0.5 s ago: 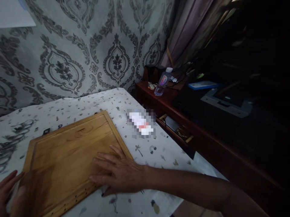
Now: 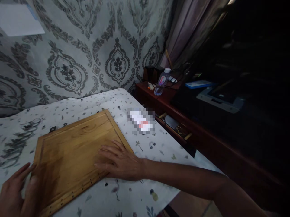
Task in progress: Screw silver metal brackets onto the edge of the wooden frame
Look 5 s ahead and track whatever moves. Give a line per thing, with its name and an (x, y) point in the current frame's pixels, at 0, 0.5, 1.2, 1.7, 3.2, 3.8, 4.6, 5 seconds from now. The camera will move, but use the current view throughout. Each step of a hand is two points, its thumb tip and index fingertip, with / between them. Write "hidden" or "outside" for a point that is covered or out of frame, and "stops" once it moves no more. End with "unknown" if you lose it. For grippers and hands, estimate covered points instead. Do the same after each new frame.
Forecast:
yellow and black screwdriver: hidden (21, 183) outside outside outside stops
silver metal bracket: hidden hidden (2, 166) (2, 166) outside (10, 184) (1, 198) outside
right hand: (104, 174)/(94, 164) (104, 179)/(97, 163) outside outside outside outside outside outside

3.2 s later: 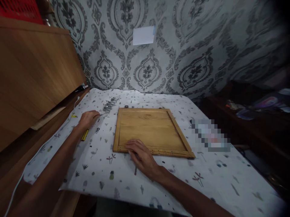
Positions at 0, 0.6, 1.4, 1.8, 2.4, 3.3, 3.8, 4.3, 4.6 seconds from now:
silver metal bracket: (102, 114) (107, 126) (107, 129) (118, 138) (127, 143) (119, 152) (120, 150) stops
left hand: (100, 117)/(99, 114) (99, 127)/(102, 129) (97, 131)/(99, 135) (116, 136)/(114, 139) (117, 136)/(119, 136) (115, 154)/(123, 145) (119, 155)/(122, 144) (120, 159)/(123, 146) (121, 158)/(123, 145)
right hand: (130, 151)/(124, 149) (130, 151)/(124, 150) (130, 151)/(124, 150) (129, 149)/(124, 139) (129, 150)/(126, 146) (119, 159)/(121, 159) (119, 157)/(120, 157) (119, 155)/(121, 156) (119, 154)/(121, 155)

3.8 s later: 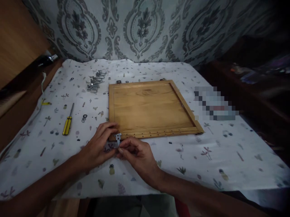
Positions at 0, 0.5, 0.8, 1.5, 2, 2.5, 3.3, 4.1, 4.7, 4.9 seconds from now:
left hand: (117, 146)/(119, 133) (120, 151)/(121, 135) (121, 150)/(121, 133) (121, 150)/(121, 134) (121, 149)/(120, 135) (122, 149)/(120, 136) (122, 149)/(121, 137) (119, 148)/(120, 137) stops
right hand: (118, 150)/(119, 150) (117, 149)/(120, 149) (117, 148)/(120, 148) (119, 148)/(121, 148) (118, 147)/(121, 148) (118, 148)/(121, 148) (118, 147)/(121, 148) (133, 141)/(123, 136) (131, 143)/(121, 135) (132, 143)/(120, 134)

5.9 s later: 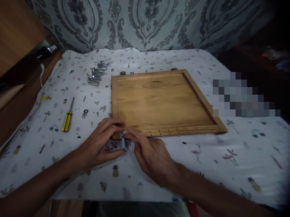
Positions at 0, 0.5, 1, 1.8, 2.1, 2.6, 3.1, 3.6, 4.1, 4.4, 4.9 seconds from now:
left hand: (123, 148)/(124, 134) (90, 110)/(97, 107) (97, 112)/(99, 114) (96, 115)/(94, 117) (112, 126)/(110, 130) (121, 132)/(117, 135) (121, 132)/(119, 134) (122, 131)/(120, 134) (126, 129)/(119, 134) (125, 129)/(119, 132) (125, 131)/(121, 133)
right hand: (139, 143)/(125, 130) (139, 143)/(125, 131) (139, 142)/(125, 131) (138, 143)/(124, 132) (139, 142)/(124, 133) stops

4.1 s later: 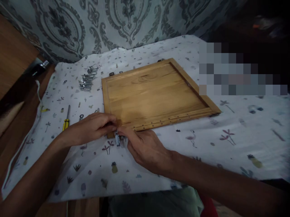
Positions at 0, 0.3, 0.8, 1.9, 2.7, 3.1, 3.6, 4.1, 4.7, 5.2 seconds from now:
left hand: (117, 127)/(113, 133) (117, 126)/(113, 131) (117, 128)/(115, 131) (117, 127)/(114, 131) (117, 127)/(115, 131) (116, 127)/(113, 130) (118, 128)/(116, 132) (119, 131)/(117, 133) (118, 145)/(113, 127) (119, 144)/(115, 130)

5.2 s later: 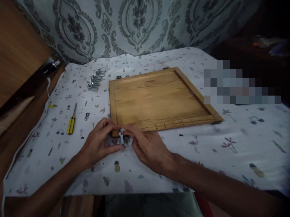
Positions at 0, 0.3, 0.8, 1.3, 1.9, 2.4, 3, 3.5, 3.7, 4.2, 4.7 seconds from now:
yellow and black screwdriver: (72, 122) (72, 122) (72, 122) (72, 122) (72, 122) (72, 122) (72, 122) (73, 128) (58, 112) (121, 99) (114, 109)
left hand: (123, 143)/(120, 129) (122, 143)/(120, 130) (122, 143)/(119, 133) (123, 143)/(120, 132) (123, 143)/(120, 131) (123, 144)/(120, 132) (123, 143)/(120, 132) (122, 142)/(120, 131) (122, 145)/(120, 132) (122, 144)/(119, 133) (122, 144)/(116, 136)
right hand: (135, 138)/(122, 130) (136, 138)/(123, 129) (132, 135)/(115, 122) (133, 134)/(116, 124) (132, 135)/(117, 123) (136, 133)/(122, 122) (122, 127)/(112, 121) (71, 124)/(71, 129) (66, 113)/(61, 115) (114, 106)/(118, 99) (110, 115)/(112, 107)

